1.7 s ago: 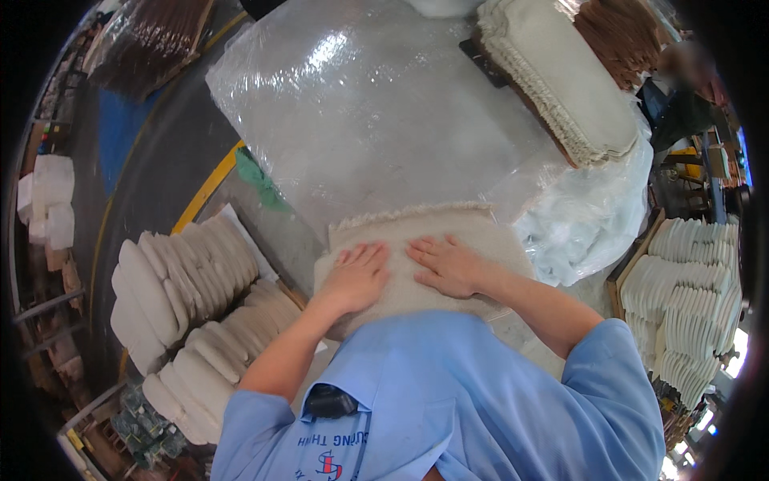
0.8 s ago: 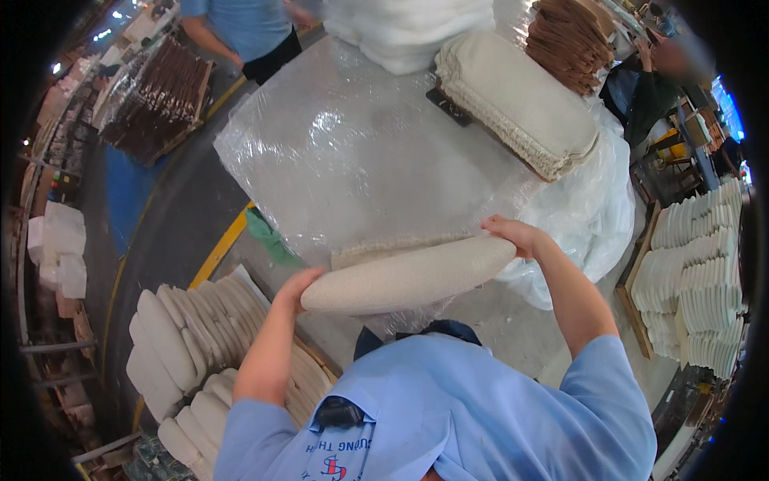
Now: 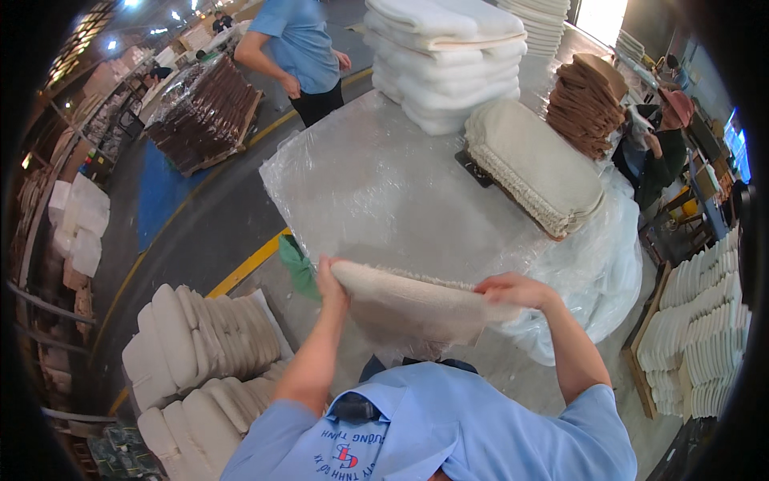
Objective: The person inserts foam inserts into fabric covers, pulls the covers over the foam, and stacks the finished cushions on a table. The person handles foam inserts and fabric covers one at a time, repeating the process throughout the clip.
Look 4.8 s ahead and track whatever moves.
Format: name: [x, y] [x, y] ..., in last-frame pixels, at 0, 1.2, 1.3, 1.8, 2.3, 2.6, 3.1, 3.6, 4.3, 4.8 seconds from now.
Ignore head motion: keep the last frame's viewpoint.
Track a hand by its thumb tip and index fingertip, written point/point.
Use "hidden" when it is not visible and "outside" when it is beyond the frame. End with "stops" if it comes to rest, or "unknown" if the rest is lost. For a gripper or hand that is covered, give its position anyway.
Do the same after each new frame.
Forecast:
beige fabric-covered foam cushion: [415, 307] [407, 336] [413, 342] [412, 347] [412, 365] [425, 360] [425, 366] [404, 347] [403, 351] [402, 360]
left hand: [320, 254]/[344, 257] [443, 326]/[442, 342] [437, 325]/[433, 333] [442, 324]/[431, 319] [444, 326]/[431, 327] [456, 327]/[443, 324] [471, 336]/[459, 333] [395, 321]/[386, 311] [374, 314]/[364, 308] [371, 314]/[361, 323]
right hand: [486, 287]/[479, 279] [454, 348]/[456, 340] [450, 350]/[455, 344] [455, 358]/[453, 353] [453, 363]/[446, 351] unknown

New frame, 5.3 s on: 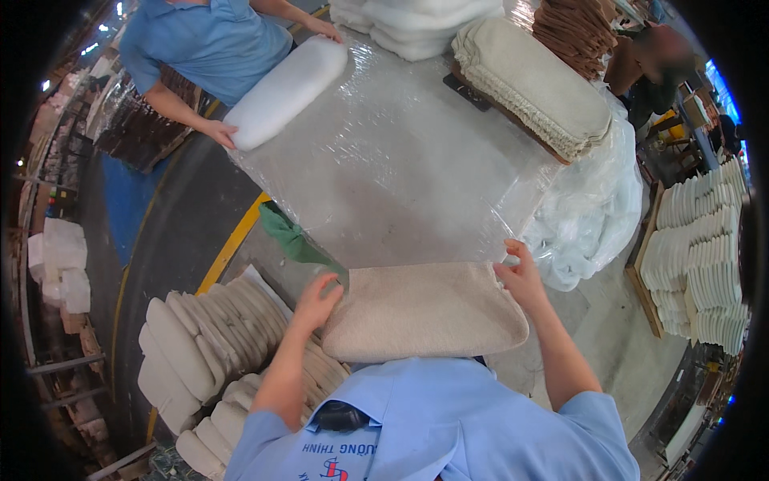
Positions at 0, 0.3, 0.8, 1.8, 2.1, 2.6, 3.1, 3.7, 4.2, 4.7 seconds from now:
beige fabric-covered foam cushion: [423, 313] [420, 312] [486, 237] [440, 283] [427, 283] [431, 288] [425, 276] [427, 281] stops
left hand: [339, 288]/[334, 272] [339, 307]/[344, 299] [429, 194]/[406, 180] [431, 241]/[417, 239] [439, 254]/[432, 254] [428, 239]/[427, 233] [403, 245]/[398, 238] [401, 230]/[395, 225] [420, 286]/[420, 266] [362, 276]/[356, 248]
right hand: [497, 263]/[505, 244] [481, 354]/[473, 313] [514, 291]/[517, 265] [462, 353]/[460, 358] [454, 238]/[455, 230] [452, 244]/[452, 240] [466, 251]/[463, 248] [461, 245]/[467, 237] [423, 286]/[428, 267] [486, 292]/[520, 283]

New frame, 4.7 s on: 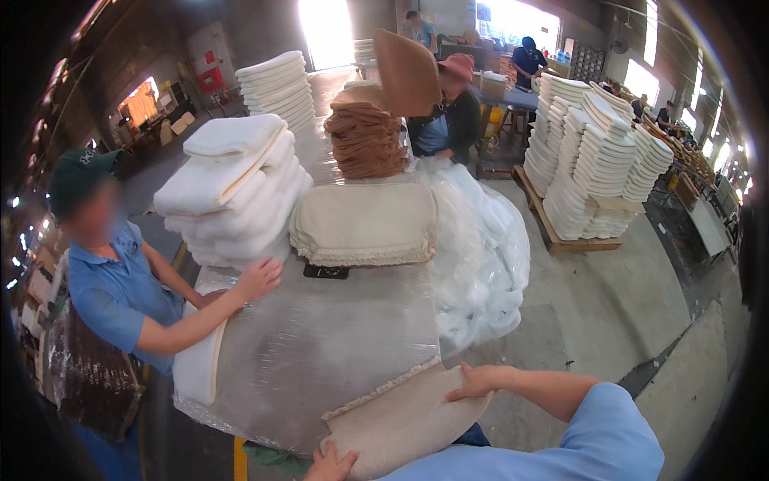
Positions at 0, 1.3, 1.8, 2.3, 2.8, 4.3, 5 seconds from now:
beige fabric-covered foam cushion: [402, 421] [409, 420] [409, 422] [399, 419] [387, 378] [387, 377] [403, 376]
left hand: [352, 454]/[334, 438] [339, 440]/[329, 440] [339, 440]/[335, 444] [317, 417]/[328, 423] [319, 409]/[300, 385] [387, 387]/[391, 377] [373, 314]/[372, 313]
right hand: [445, 398]/[468, 367] [440, 375]/[460, 361] [442, 384]/[463, 386] [429, 355]/[444, 360] [494, 316]/[472, 323] [409, 379]/[398, 376] [367, 299]/[364, 294]

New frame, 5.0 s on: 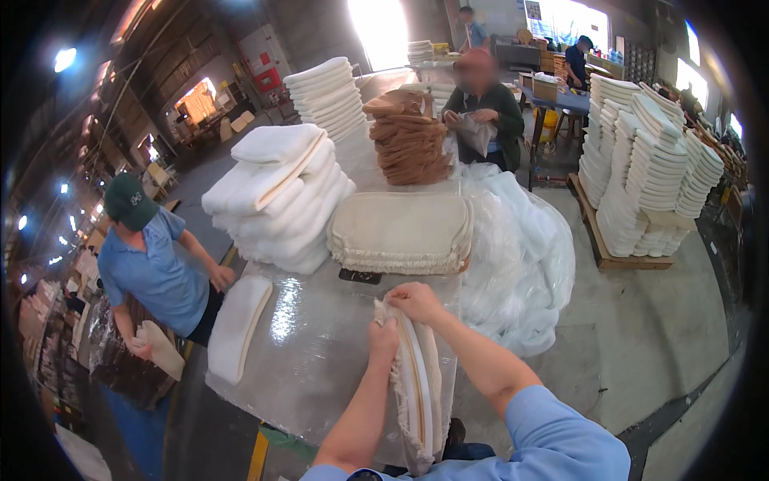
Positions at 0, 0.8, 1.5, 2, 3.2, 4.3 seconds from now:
beige fabric-covered foam cushion: [415, 379] [405, 362] [401, 364] [398, 344] [404, 365] [388, 358]
left hand: [394, 315]/[395, 314] [387, 309]/[381, 309] [432, 273]/[443, 281] [375, 290]/[395, 293] [378, 347]/[393, 351] [362, 298]/[371, 291]
right hand: [389, 301]/[389, 296] [389, 302]/[384, 299] [393, 324]/[388, 320] [408, 327]/[395, 320] [397, 326]/[386, 320] [372, 326]/[363, 322]

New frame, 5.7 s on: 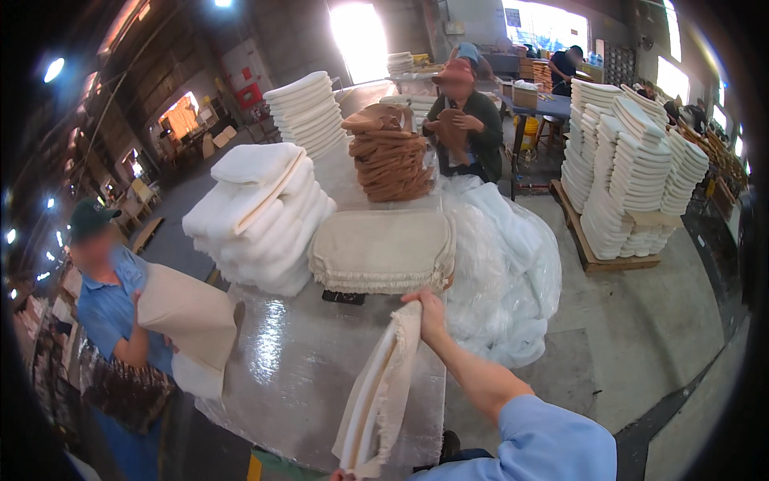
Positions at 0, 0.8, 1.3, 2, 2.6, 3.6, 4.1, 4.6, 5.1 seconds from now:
beige fabric-covered foam cushion: [380, 391] [400, 389] [394, 387] [393, 380] [388, 380] [380, 390] [375, 396] [385, 404] [367, 404]
left hand: [346, 469]/[350, 468] [383, 365]/[370, 341] [375, 322]/[374, 309] [379, 320]/[380, 315] [376, 328]/[375, 325] [367, 475]/[367, 460] [301, 438]/[303, 430] [323, 331]/[333, 331] [351, 363]/[324, 342]
right hand: [424, 282]/[402, 298] [397, 329]/[396, 306] [394, 316]/[397, 309] [384, 333]/[388, 331] [391, 287]/[386, 295] [384, 290]/[381, 290] [438, 325]/[441, 331] [441, 437]/[442, 438] [339, 346]/[323, 328]

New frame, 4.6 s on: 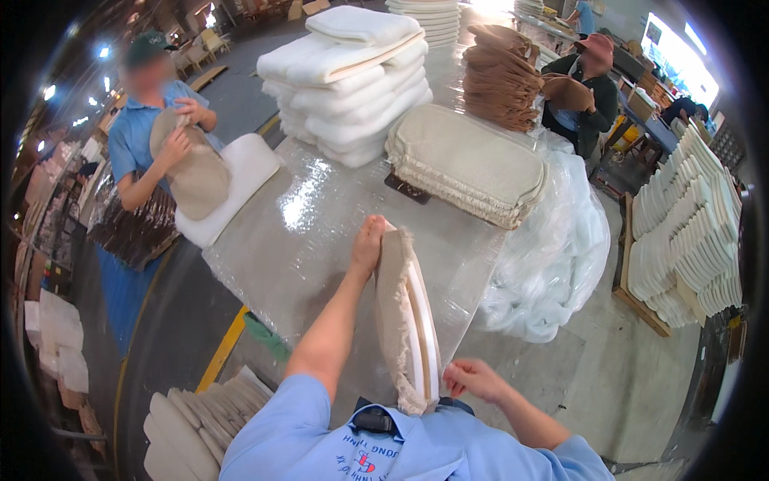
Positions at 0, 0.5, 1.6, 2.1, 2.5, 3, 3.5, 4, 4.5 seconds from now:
beige fabric-covered foam cushion: [406, 319] [395, 314] [382, 295] [388, 304] [383, 304] [384, 305] [388, 308] [432, 321] [393, 322]
left hand: [377, 217]/[386, 222] [400, 263]/[376, 230] [353, 243]/[362, 247] [347, 230]/[349, 234] [348, 165]/[369, 171] [338, 164]/[376, 170] [317, 211]/[335, 203] [344, 349]/[365, 347] [305, 314]/[308, 318]
right hand: [445, 376]/[444, 378] [389, 240]/[379, 215] [372, 234]/[368, 236] [358, 237]/[353, 230] [351, 240]/[344, 231] [343, 239]/[344, 236] [360, 244]/[356, 239] [500, 283]/[494, 276] [459, 276]/[469, 267]

